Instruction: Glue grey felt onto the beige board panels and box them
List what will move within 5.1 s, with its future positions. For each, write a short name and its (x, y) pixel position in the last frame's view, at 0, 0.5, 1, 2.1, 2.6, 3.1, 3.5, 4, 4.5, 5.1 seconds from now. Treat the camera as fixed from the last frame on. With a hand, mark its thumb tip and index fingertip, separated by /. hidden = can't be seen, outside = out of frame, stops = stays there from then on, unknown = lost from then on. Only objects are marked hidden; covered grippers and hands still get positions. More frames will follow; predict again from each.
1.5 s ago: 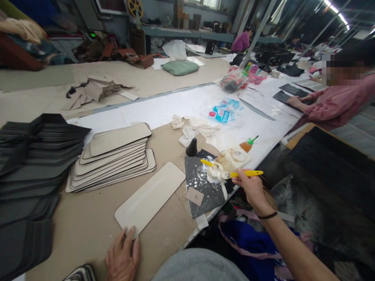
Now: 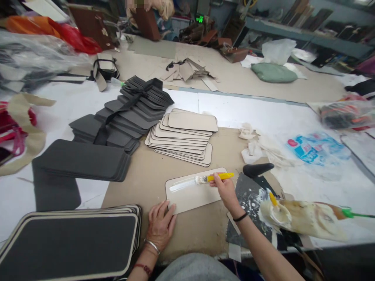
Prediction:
yellow-handled glue brush: (215, 177) (246, 175) (219, 186) (215, 198) (252, 192) (193, 206) (223, 197) (245, 195) (189, 182) (244, 177)
right hand: (214, 173)/(212, 176) (243, 171)/(240, 173) (214, 185)/(212, 185) (216, 193)/(213, 193) (249, 189)/(246, 190) (192, 203)/(189, 205) (221, 195)/(220, 196) (238, 192)/(237, 193) (185, 179)/(184, 182) (242, 174)/(240, 175)

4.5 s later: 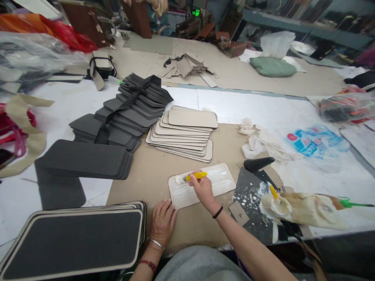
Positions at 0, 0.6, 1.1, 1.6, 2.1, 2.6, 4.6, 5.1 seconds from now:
yellow-handled glue brush: (192, 177) (245, 171) (248, 175) (238, 188) (233, 190) (218, 175) hidden hidden
left hand: (175, 210)/(175, 206) (175, 211)/(176, 206) (176, 211)/(176, 206) (175, 211)/(176, 206) (175, 210)/(176, 206) (174, 210)/(175, 206) (122, 164)/(109, 155) (105, 167)/(106, 163)
right hand: (188, 175)/(187, 177) (244, 168)/(241, 169) (244, 171)/(241, 173) (237, 184)/(233, 185) (228, 186)/(225, 187) (215, 171)/(214, 174) unknown

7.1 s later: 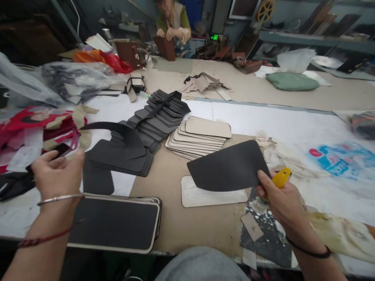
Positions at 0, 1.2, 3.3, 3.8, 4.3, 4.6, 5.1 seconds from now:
yellow-handled glue brush: (278, 183) (196, 178) hidden (271, 215) (262, 211) (255, 191) (241, 182)
grey felt sheet: (229, 168) (209, 234) hidden (260, 205) (215, 205) (216, 191) (212, 187)
right hand: (257, 173)/(263, 187) (193, 174)/(193, 178) unknown

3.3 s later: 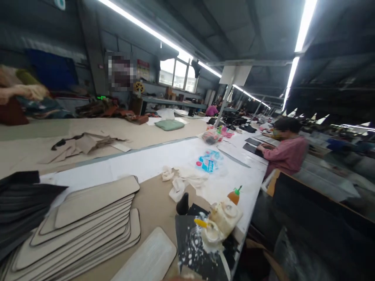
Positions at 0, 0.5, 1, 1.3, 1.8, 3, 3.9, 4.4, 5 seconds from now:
yellow-handled glue brush: hidden (186, 255) (182, 256) (172, 235) (163, 234) (162, 231) (165, 228) stops
grey felt sheet: hidden (166, 265) outside outside outside outside outside outside outside

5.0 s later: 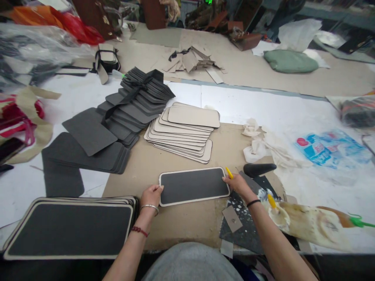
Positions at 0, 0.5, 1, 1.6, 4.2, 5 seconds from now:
yellow-handled glue brush: (230, 175) (232, 175) (239, 177) (142, 221) (220, 119) (224, 151)
beige board panel: (194, 186) (195, 186) (182, 189) outside hidden hidden
grey felt sheet: (194, 186) (196, 185) (186, 181) (54, 245) hidden hidden
bunch of beige board panels: (192, 117) (192, 117) (192, 117) (192, 117) (191, 114) (198, 133)
left hand: (163, 186)/(163, 191) (165, 183)/(161, 191) (151, 178)/(147, 181) outside unknown
right hand: (224, 179)/(227, 184) (224, 179)/(228, 184) (223, 177)/(231, 185) (113, 229)/(139, 225) (211, 119)/(214, 120) (210, 145)/(209, 148)

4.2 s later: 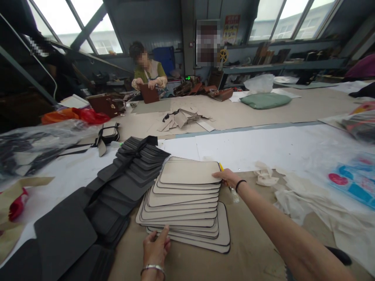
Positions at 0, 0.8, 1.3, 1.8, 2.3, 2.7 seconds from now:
yellow-handled glue brush: (224, 173) (252, 266) outside outside (255, 274) (255, 273)
bunch of beige board panels: (189, 174) (202, 229) outside outside outside outside
right hand: (213, 175)/(217, 176) (225, 258)/(224, 254) unknown

